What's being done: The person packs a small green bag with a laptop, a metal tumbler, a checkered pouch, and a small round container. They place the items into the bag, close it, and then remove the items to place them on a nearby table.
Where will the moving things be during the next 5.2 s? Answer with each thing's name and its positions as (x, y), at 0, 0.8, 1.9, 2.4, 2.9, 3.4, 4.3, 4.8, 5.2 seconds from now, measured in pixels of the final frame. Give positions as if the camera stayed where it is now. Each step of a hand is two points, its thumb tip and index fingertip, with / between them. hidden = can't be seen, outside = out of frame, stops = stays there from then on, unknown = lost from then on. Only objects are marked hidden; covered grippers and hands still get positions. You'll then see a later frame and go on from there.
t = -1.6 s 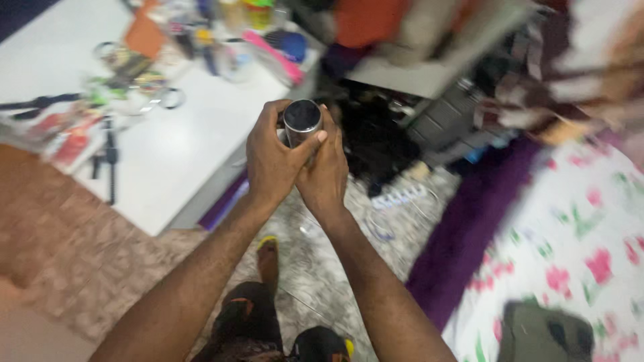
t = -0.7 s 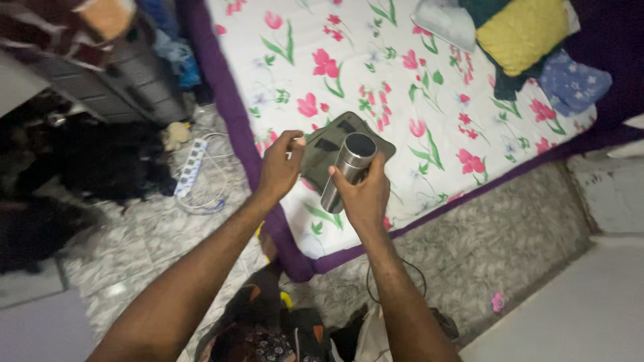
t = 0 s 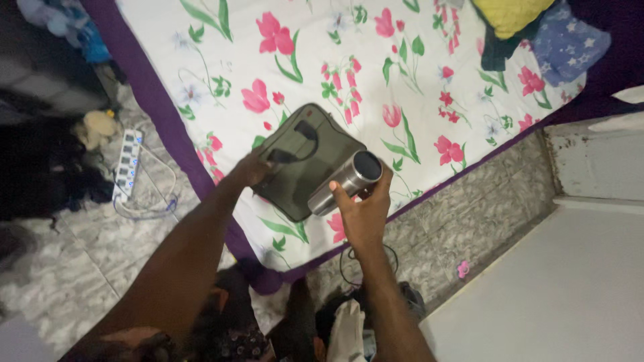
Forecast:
steel tumbler with black lid: (344, 184) (360, 196) (373, 210) hidden hidden hidden hidden hidden hidden
olive green laptop bag: (307, 161) (330, 194) (370, 201) (388, 189) (383, 191) (387, 192) (388, 192) (387, 195) (385, 198)
left hand: (273, 161)/(274, 150) (362, 251)/(367, 235) (353, 209)/(351, 190) (391, 236)/(377, 198) (384, 234)/(378, 199) (378, 239)/(380, 199) (381, 236)/(381, 198) (369, 231)/(380, 203) (378, 232)/(374, 201)
right hand: (332, 183)/(370, 158) (354, 200)/(371, 164) (389, 214)/(397, 214) (396, 192)/(390, 185) (403, 146)/(395, 144) (418, 148)/(412, 139) (411, 171)/(410, 147) (375, 239)/(376, 226) (356, 271)/(358, 260)

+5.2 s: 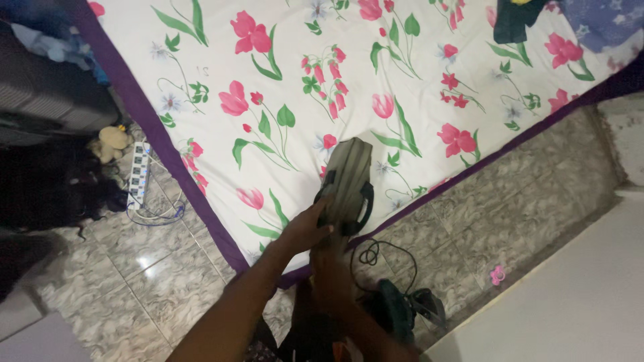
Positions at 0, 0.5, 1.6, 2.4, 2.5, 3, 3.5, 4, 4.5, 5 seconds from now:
olive green laptop bag: (345, 191) (349, 192) (300, 168) (299, 171) (299, 170) (301, 168) (305, 167) (303, 172) (302, 171) (296, 173)
left hand: (332, 228)/(330, 196) (322, 220)/(329, 201) (238, 208)/(237, 197) (239, 207)/(236, 208) (239, 208)/(237, 210) (255, 197)/(254, 201) (253, 193)/(249, 186) (249, 193)/(241, 193) (249, 190)/(240, 186) (260, 193)/(251, 162)
right hand: (314, 268)/(318, 257) (323, 249)/(341, 246) (278, 168)/(282, 175) (279, 175)/(287, 184) (279, 175)/(288, 184) (256, 197)/(256, 189) (259, 200)/(263, 196) (317, 173)/(323, 172) (318, 171)/(325, 166) (295, 203)/(308, 206)

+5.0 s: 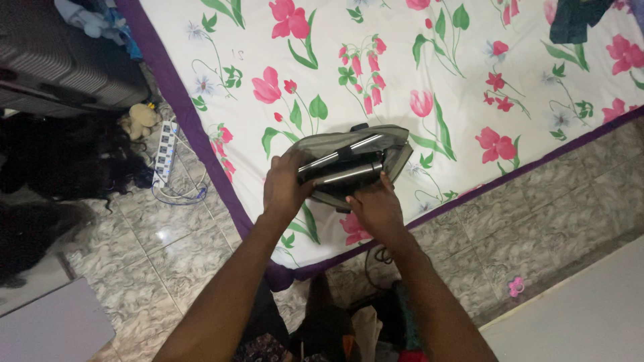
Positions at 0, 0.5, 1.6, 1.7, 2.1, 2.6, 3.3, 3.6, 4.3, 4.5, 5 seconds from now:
olive green laptop bag: (348, 168) (347, 162) (352, 170) (352, 169) (348, 167) (362, 170) (364, 141) (330, 138) (368, 161) (366, 162) (357, 157)
silver HP laptop: (340, 154) (341, 152) (346, 155) (346, 155) (342, 154) (360, 160) (377, 181) (376, 164) (247, 54) (249, 61) (247, 62)
left hand: (310, 186)/(303, 153) (299, 182)/(307, 162) (303, 186)/(311, 162) (305, 187)/(312, 161) (306, 188)/(312, 160) (320, 192)/(327, 155) (317, 167)/(326, 153) (296, 166)/(303, 158) (285, 169)/(297, 159) (286, 172)/(289, 153) (286, 165)/(292, 150)
right hand: (345, 199)/(356, 202) (353, 164)/(354, 152) (346, 169)/(353, 161) (346, 166)/(349, 163) (358, 152)/(354, 149) (351, 154)/(352, 158) (387, 191)/(395, 189) (394, 176)/(392, 171) (254, 70)/(261, 68) (262, 80)/(263, 82) (308, 98)/(302, 113)

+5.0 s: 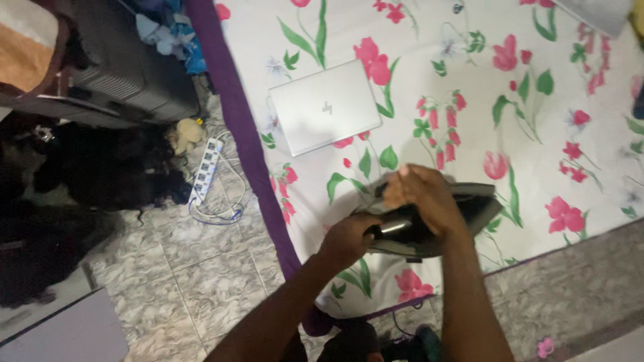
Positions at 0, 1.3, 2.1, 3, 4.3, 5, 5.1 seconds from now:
steel tumbler with black lid: (392, 227) (449, 241) (330, 230) (276, 243) outside outside outside
cream checkered pouch: hidden hidden (379, 225) (413, 248) outside outside outside
left hand: (371, 237)/(378, 221) (408, 261)/(405, 232) (333, 273)/(314, 231) (289, 289)/(263, 244) outside outside outside
right hand: (406, 172)/(394, 183) (454, 248)/(500, 227) (393, 229)/(390, 217) (391, 264)/(416, 240) outside outside outside

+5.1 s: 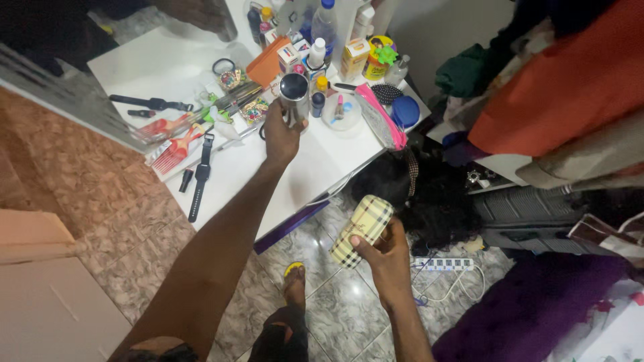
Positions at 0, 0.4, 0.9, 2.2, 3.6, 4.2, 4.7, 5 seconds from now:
steel tumbler with black lid: (295, 100) (295, 96) (304, 103) (303, 110) hidden hidden hidden hidden
cream checkered pouch: (361, 230) (356, 231) (339, 220) (245, 161) hidden hidden hidden hidden
left hand: (306, 122)/(288, 102) (305, 118)/(288, 96) (309, 128)/(281, 96) (237, 179)/(233, 156) outside outside outside outside
right hand: (353, 239)/(372, 214) (348, 237)/(366, 220) (332, 222)/(346, 211) (266, 200)/(272, 194) outside outside outside outside

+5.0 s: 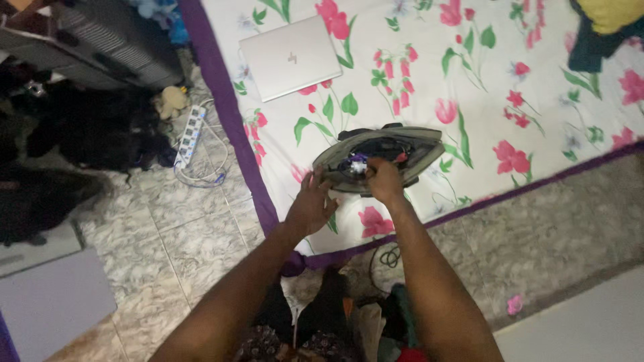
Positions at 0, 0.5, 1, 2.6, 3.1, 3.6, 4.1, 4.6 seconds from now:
olive green laptop bag: (376, 159) (375, 171) (371, 170) (354, 141) (343, 125) (344, 125) (344, 125) hidden
white charger with purple cable: (358, 166) (353, 168) (364, 176) hidden outside (122, 120) (158, 118) (187, 122)
left hand: (337, 203)/(335, 183) (334, 209)/(331, 191) (333, 200)/(331, 186) outside outside (113, 117)/(119, 131) (146, 133)/(144, 131) (163, 160)/(163, 154)
right hand: (367, 170)/(369, 162) (353, 182)/(346, 175) (370, 171)/(367, 164) (357, 125)/(359, 120) (296, 128)/(296, 112) (141, 138)/(129, 102) (167, 125)/(158, 114) (189, 127)/(185, 120)

